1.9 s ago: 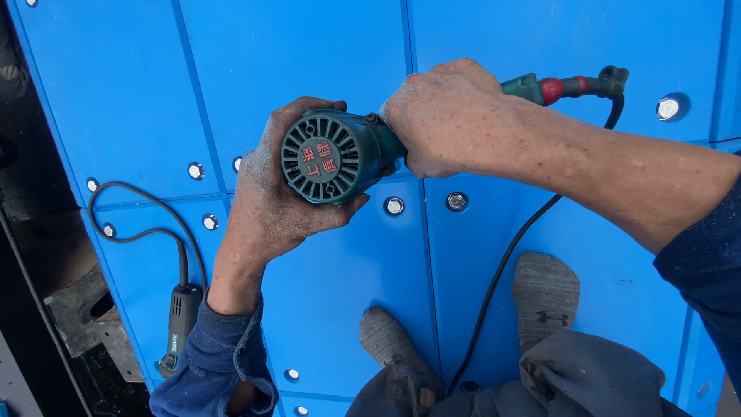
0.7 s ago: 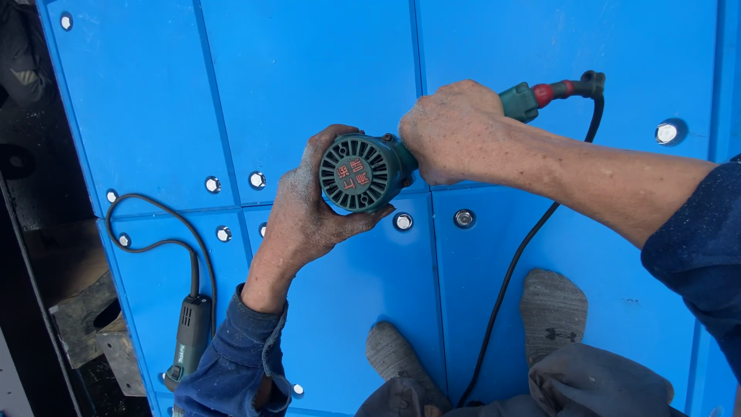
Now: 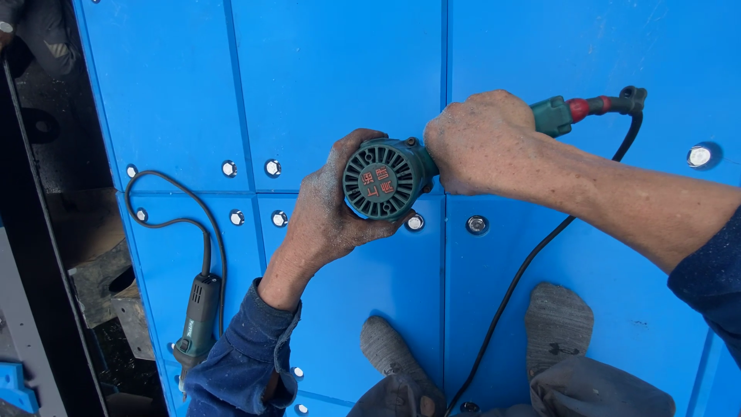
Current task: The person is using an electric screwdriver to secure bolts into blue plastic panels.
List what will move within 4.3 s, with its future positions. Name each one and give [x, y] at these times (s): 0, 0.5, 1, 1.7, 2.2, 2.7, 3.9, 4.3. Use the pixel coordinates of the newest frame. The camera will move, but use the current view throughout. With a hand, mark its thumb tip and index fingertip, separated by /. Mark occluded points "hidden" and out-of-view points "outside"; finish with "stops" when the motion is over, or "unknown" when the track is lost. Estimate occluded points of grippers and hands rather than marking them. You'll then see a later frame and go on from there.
green corded electric screwdriver: [410, 170] [409, 182] [490, 207] [340, 211] [284, 201] [266, 208] [248, 235] [245, 232]
left hand: [403, 227]/[379, 137] [407, 242]/[377, 154] [491, 268]/[441, 183] [309, 284]/[235, 205] [276, 261]/[195, 200] [268, 254]/[205, 206] [284, 261]/[220, 222] [289, 260]/[216, 223]
right hand: [475, 171]/[468, 173] [476, 176]/[471, 179] [529, 220]/[529, 197] [401, 234]/[403, 195] [339, 212]/[339, 185] [323, 204]/[324, 185] unknown

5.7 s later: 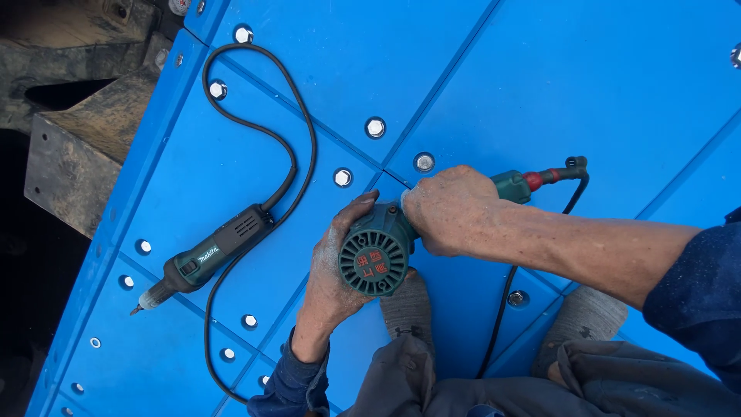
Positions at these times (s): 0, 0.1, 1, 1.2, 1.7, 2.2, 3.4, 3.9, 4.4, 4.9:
green corded electric screwdriver: [388, 240] [389, 248] [389, 248] [392, 251] [389, 250] [393, 187] [392, 120] [393, 115] [388, 115] [384, 121]
left hand: [410, 277]/[373, 203] [413, 282]/[381, 214] [421, 284]/[386, 217] [421, 282]/[386, 216] [421, 283]/[389, 218] [414, 229]/[384, 139] [408, 160]/[377, 64] [409, 153]/[379, 64] [409, 158]/[372, 65] [410, 159]/[363, 77]
right hand: [441, 228]/[439, 226] [444, 228]/[443, 228] [445, 233]/[443, 230] [446, 236]/[443, 234] [447, 233]/[440, 231] [466, 191]/[457, 189] [454, 139]/[448, 139] [456, 136]/[452, 136] [458, 135]/[451, 132] [457, 128]/[449, 121]

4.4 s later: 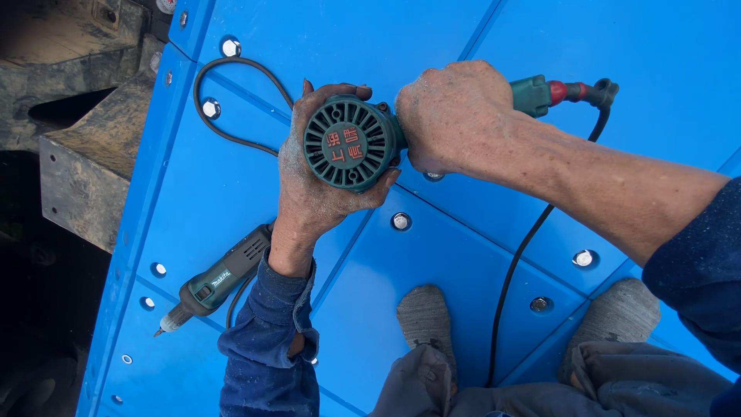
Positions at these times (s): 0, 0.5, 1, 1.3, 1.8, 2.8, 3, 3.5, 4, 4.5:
green corded electric screwdriver: [373, 139] [369, 145] [349, 190] [308, 230] [312, 234] [315, 239] [314, 239] [311, 240] [308, 250] [520, 215]
Makita die grinder: [226, 275] [226, 275] [226, 275] [226, 275] [226, 275] [226, 275] [226, 275] [226, 275] [226, 275] [233, 319]
left hand: [399, 183]/[347, 94] [399, 184]/[339, 107] [379, 231]/[302, 144] [342, 260]/[264, 192] [343, 259]/[268, 195] [348, 259]/[279, 207] [350, 260]/[278, 208] [349, 258]/[276, 209] [340, 283]/[262, 226] [311, 244]/[277, 234]
right hand: [450, 151]/[443, 147] [448, 143]/[440, 136] [431, 183]/[425, 181] [389, 217]/[382, 218] [388, 215]/[382, 215] [385, 216]/[379, 215] [383, 216]/[379, 214] [382, 214]/[378, 212] [382, 226]/[371, 220] [569, 229]/[559, 193]

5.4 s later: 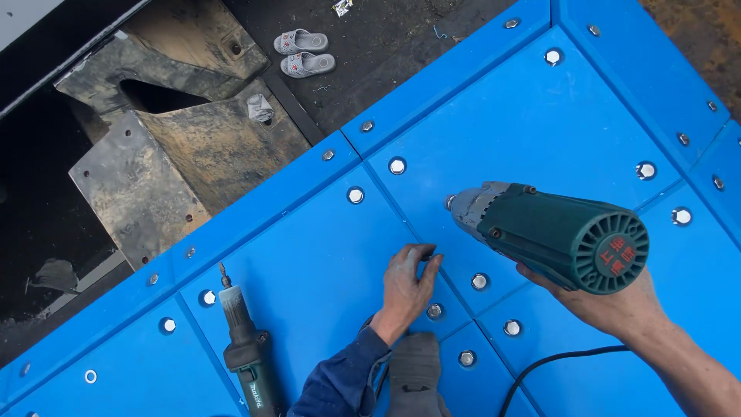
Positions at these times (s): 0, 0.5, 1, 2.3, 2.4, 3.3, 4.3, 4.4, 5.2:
green corded electric screwdriver: [553, 235] [499, 184] [459, 177] [439, 145] [436, 148] [427, 144] [356, 165] [351, 167] [361, 166]
left hand: [435, 262]/[427, 248] [458, 298]/[448, 277] [408, 244]/[385, 208] [445, 151]/[428, 113] [444, 151]/[426, 111] [445, 177]/[415, 100] [359, 186]/[354, 126] [354, 184]/[352, 126] [373, 184]/[353, 132]
right hand: [528, 278]/[536, 255] [486, 225]/[500, 206] [474, 197]/[494, 181] [461, 174]/[476, 170] [462, 174]/[477, 170] [444, 171]/[470, 162] [395, 197]/[402, 195] [391, 199]/[400, 195] [403, 187]/[408, 186]

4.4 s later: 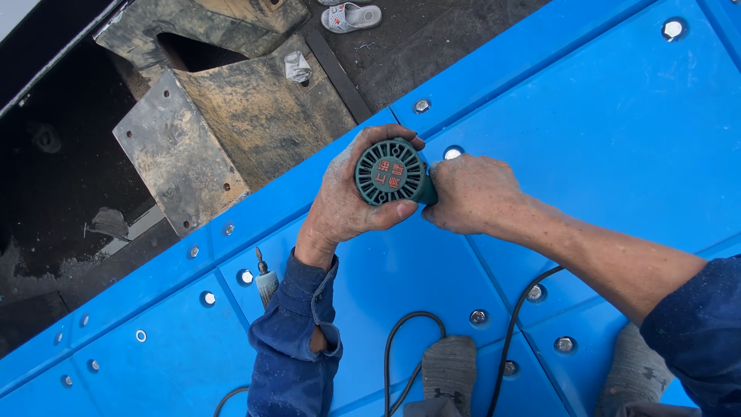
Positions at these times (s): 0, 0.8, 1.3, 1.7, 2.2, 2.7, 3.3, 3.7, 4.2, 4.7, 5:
green corded electric screwdriver: [402, 176] [413, 173] [412, 174] [413, 179] [417, 182] [450, 140] [421, 122] [392, 115] [391, 105] [401, 114] [404, 112]
left hand: [418, 207]/[409, 130] [437, 203]/[409, 135] [437, 207]/[408, 141] [436, 210]/[408, 148] [445, 208]/[407, 145] [508, 180]/[449, 90] [454, 138]/[405, 70] [400, 94]/[376, 46] [386, 78]/[391, 32] [401, 84]/[386, 55] [406, 83]/[392, 53]
right hand: [444, 208]/[454, 203] [458, 193]/[464, 192] [460, 194]/[467, 194] [464, 191]/[470, 193] [466, 188]/[465, 184] [496, 172]/[495, 154] [469, 145]/[464, 126] [428, 153]/[436, 129] [421, 159]/[444, 146] [454, 148]/[454, 137] [459, 143]/[461, 137]

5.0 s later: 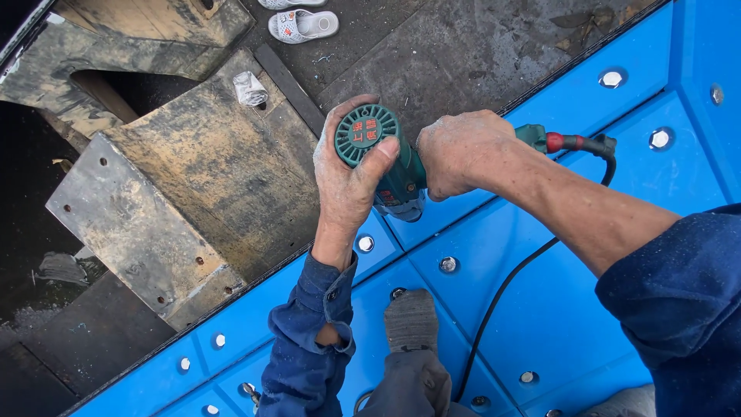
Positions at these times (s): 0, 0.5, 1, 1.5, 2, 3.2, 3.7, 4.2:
green corded electric screwdriver: [391, 164] [397, 159] [402, 161] [401, 162] [398, 156] [326, 213] [333, 220] [333, 223]
left hand: [393, 148]/[370, 103] [406, 148]/[378, 98] [416, 156]/[385, 111] [412, 156]/[380, 114] [418, 163]/[374, 111] [328, 247]/[327, 238] stops
right hand: [453, 189]/[455, 178] [460, 184]/[462, 175] [469, 175]/[465, 167] [468, 174]/[465, 168] [464, 188]/[467, 170] [394, 220]/[387, 211] [398, 225]/[391, 218] [394, 219]/[388, 211]

